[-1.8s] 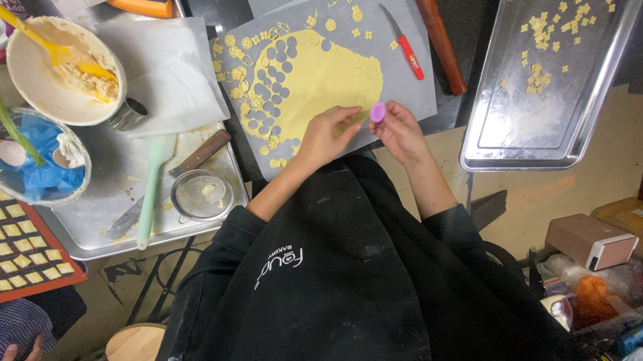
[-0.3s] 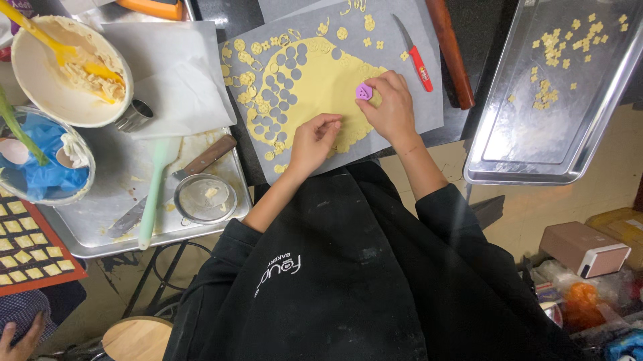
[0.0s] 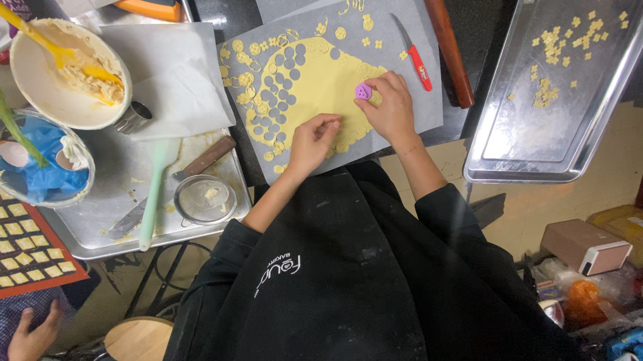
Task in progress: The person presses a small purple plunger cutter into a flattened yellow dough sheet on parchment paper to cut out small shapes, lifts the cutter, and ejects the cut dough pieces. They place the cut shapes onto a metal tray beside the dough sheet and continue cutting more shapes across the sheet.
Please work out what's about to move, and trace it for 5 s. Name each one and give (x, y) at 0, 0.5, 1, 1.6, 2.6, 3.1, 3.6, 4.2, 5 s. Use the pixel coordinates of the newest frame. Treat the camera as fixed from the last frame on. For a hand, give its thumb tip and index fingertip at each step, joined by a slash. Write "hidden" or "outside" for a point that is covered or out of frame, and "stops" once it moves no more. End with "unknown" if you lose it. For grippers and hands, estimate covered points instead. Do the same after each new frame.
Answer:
purple plunger cutter: (363, 92) (363, 92) (363, 90) (363, 90) (360, 92) (359, 94) (355, 95) (354, 98) (401, 137)
left hand: (338, 124)/(339, 118) (337, 123)/(340, 117) (339, 122)/(341, 116) (335, 122)/(337, 116) (324, 103)/(326, 98) (324, 131)/(325, 126) (326, 135)/(329, 129) (325, 135)/(327, 128) (367, 146)/(368, 132)
right hand: (359, 102)/(366, 85) (358, 101)/(366, 86) (358, 101)/(366, 85) (361, 97)/(373, 67) (326, 28)/outside (361, 64)/(368, 60) (360, 98)/(361, 96) (360, 100)/(357, 97) (403, 137)/(399, 149)

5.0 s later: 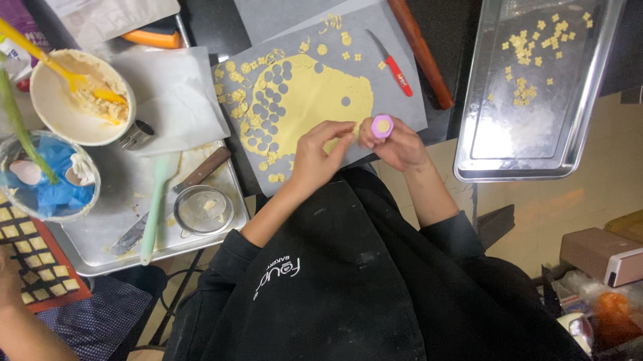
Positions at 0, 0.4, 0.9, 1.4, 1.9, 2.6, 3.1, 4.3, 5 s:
purple plunger cutter: (382, 126) (400, 135) (401, 124) (415, 109) (441, 106) (464, 90) (416, 93) hidden (408, 101)
small flower-shaped dough piece: (382, 126) hidden hidden hidden hidden (456, 88) (419, 83) (394, 100) (487, 119)
left hand: (350, 137)/(351, 124) (404, 149)/(410, 131) (403, 121)/(402, 115) (404, 113)/(403, 107) (434, 108)/(431, 109) (440, 84)/(443, 93) (408, 78)/(409, 84) (385, 100)/(389, 96) (377, 112)/(379, 112)
right hand: (385, 127)/(382, 139) (403, 139)/(385, 133) (402, 123)/(389, 132) (420, 107)/(422, 115) (447, 101)/(454, 107) (475, 87)/(470, 93) (418, 91)/(423, 96) (406, 98)/(401, 99) (492, 112)/(488, 114)

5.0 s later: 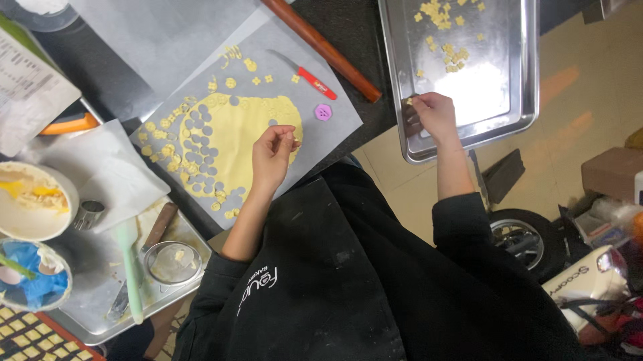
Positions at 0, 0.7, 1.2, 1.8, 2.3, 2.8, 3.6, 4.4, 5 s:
small flower-shaped dough piece: (295, 78) (295, 78) (297, 73) (296, 62) (413, 81) (405, 88) stops
small flower-shaped dough piece: (268, 78) (268, 78) (268, 78) hidden hidden hidden (276, 82) (328, 95) (424, 85)
left hand: (290, 133)/(294, 130) (309, 110)/(310, 105) (305, 102)/(309, 97) (281, 80)/(277, 70) (267, 77)/(269, 71) (275, 80)/(273, 74) (278, 86)/(274, 76) (323, 100)/(318, 92) (260, 78)/(256, 66)
right hand: (412, 94)/(410, 96) (391, 96)/(392, 96) (304, 83)/(296, 72) (292, 60)/(294, 59) (416, 75)/(413, 79) (410, 87)/(415, 86) (364, 93)/(365, 91) (330, 101)/(329, 97) (423, 81)/(420, 82)

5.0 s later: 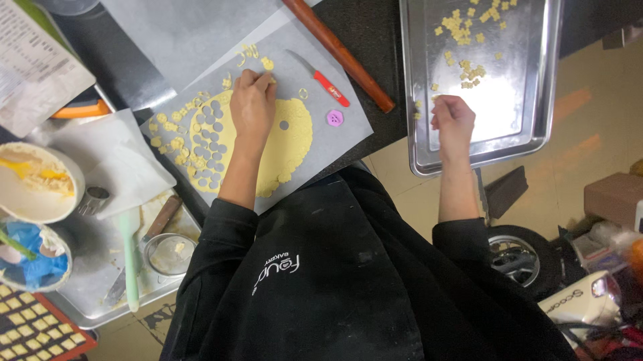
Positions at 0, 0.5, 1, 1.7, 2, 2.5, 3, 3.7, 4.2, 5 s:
red-handled paring knife: (320, 77) (320, 77) (320, 77) (320, 77) (314, 73) (301, 113) (301, 123) (299, 125) (327, 98) (330, 97)
small flower-shaped dough piece: (435, 103) (425, 112) stops
small flower-shaped dough piece: hidden hidden (353, 111) (329, 116) (282, 115) (257, 94) (262, 93) (266, 94) (287, 106) (302, 111)
left hand: (273, 85)/(270, 74) (279, 85)/(279, 81) (347, 112)/(345, 103) (329, 119)/(327, 107) (279, 115)/(283, 107) (257, 100)/(255, 88) (263, 100)/(259, 87) (265, 101)/(263, 92) (280, 110)/(280, 90) (297, 119)/(293, 103)
right hand: (435, 101)/(432, 102) (433, 106)/(434, 107) (362, 115)/(358, 110) (335, 116)/(333, 113) (317, 84)/(322, 75) (306, 122)/(309, 115) (304, 135)/(309, 129) (304, 135)/(307, 129) (318, 113)/(314, 105) (313, 113)/(311, 110)

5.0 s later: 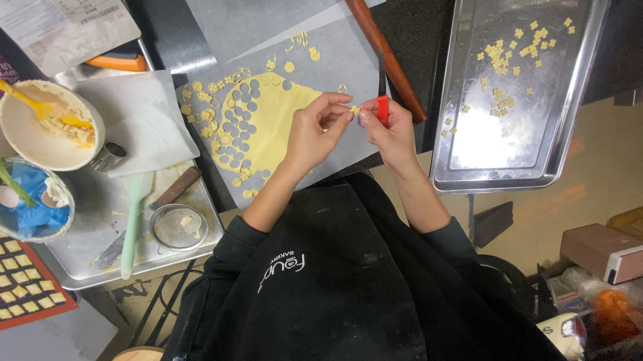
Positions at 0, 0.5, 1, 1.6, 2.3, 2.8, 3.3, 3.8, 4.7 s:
red-handled paring knife: (383, 100) (476, 126) (479, 121) (375, 86) stops
small flower-shaped dough piece: (354, 109) (455, 129) (456, 122) (456, 122) hidden hidden hidden hidden hidden
small flower-stamped dough piece: (289, 66) (289, 66) (289, 66) (289, 66) (269, 76) (266, 72) (255, 71) (268, 83) (288, 106)
left hand: (349, 116)/(348, 100) (344, 123)/(344, 111) (296, 129)/(293, 119) (273, 131)/(268, 110) (247, 79)/(244, 67) (246, 79)/(247, 69) (233, 68)/(232, 61) (252, 75)/(253, 66) (276, 116)/(272, 100)
right hand: (363, 113)/(361, 110) (461, 123)/(458, 126) (472, 118)/(470, 122) (370, 96)/(373, 86) (258, 76)/(258, 64) (258, 76)/(251, 58) (246, 65)/(245, 59) (261, 86)/(258, 76) (287, 112)/(287, 111)

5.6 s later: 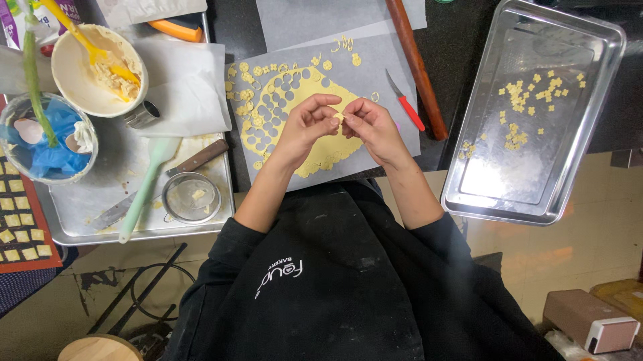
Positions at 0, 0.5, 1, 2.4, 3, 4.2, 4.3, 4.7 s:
small flower-stamped dough piece: (339, 116) (326, 107) hidden (342, 116) (467, 136) hidden hidden hidden
thin dough ring scrap: hidden (347, 112) (352, 106) (369, 87) stops
left hand: (335, 121)/(339, 102) (326, 113)/(328, 96) (322, 107)/(321, 95) (341, 115)/(340, 107) (334, 115)/(333, 110) (293, 72)/(301, 47) (293, 71)/(303, 48) (296, 72)/(300, 60)
right hand: (347, 116)/(346, 116) (353, 111)/(351, 109) (364, 100)/(363, 101) (346, 115)/(345, 111) (471, 128)/(471, 127) (302, 72)/(304, 57) stops

